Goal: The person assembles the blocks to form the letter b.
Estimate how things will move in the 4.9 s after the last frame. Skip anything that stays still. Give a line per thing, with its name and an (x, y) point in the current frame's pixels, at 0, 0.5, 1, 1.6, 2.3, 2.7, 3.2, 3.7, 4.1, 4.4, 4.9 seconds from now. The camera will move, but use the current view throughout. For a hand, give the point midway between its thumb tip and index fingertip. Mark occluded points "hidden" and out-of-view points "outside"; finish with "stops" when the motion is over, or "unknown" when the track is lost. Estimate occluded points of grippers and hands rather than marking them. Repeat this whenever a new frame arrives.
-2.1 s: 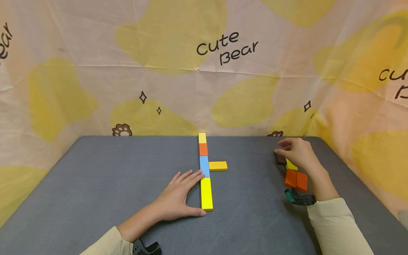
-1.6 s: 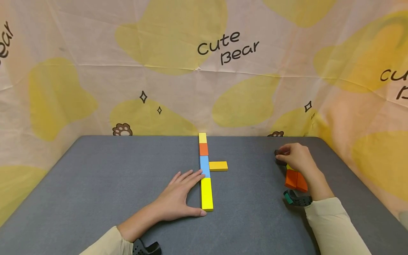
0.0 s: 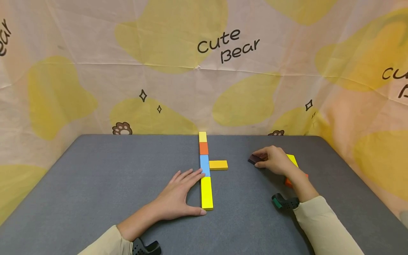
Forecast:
dark brown block: (256, 161) (247, 163) (241, 165) stops
yellow block: (292, 160) (292, 160) (292, 160) (292, 160) (292, 160) (292, 160) (292, 160) (292, 160) (292, 162) (289, 161) (281, 161)
right hand: (252, 160) (243, 162) (237, 164) (234, 165) (235, 162) (258, 149) (285, 147) (295, 155) (290, 159) (287, 159) (276, 157)

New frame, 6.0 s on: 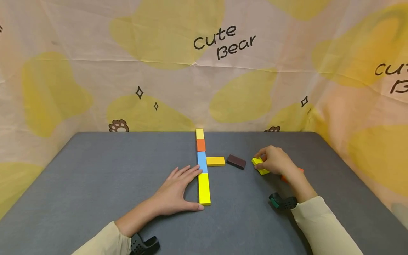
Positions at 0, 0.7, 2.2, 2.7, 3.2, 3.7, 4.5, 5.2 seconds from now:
yellow block: (260, 166) (257, 169) (252, 175) stops
orange block: (284, 178) (284, 178) (284, 178) (284, 178) (283, 173) (275, 182) (270, 195) (264, 195)
right hand: (253, 163) (251, 171) (249, 175) (280, 167) (277, 176) (268, 185) (262, 201) (257, 199)

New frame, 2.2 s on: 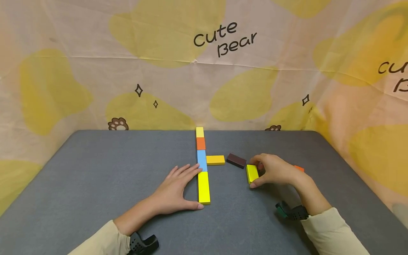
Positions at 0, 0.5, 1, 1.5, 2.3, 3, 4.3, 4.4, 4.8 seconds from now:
orange block: (287, 174) (287, 174) (284, 173) (276, 181) (270, 195) (264, 195) (253, 195) stops
right hand: (249, 174) (281, 166) (277, 175) (268, 184) (262, 201) (257, 198) (261, 174) (273, 166) (295, 162)

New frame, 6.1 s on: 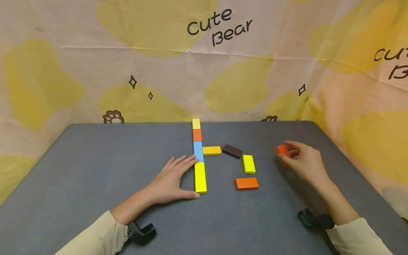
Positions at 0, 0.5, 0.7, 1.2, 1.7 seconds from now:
orange block: (284, 154) (259, 157) (247, 160) (226, 169) hidden
right hand: (280, 150) (254, 158) (242, 160) (219, 171) unknown

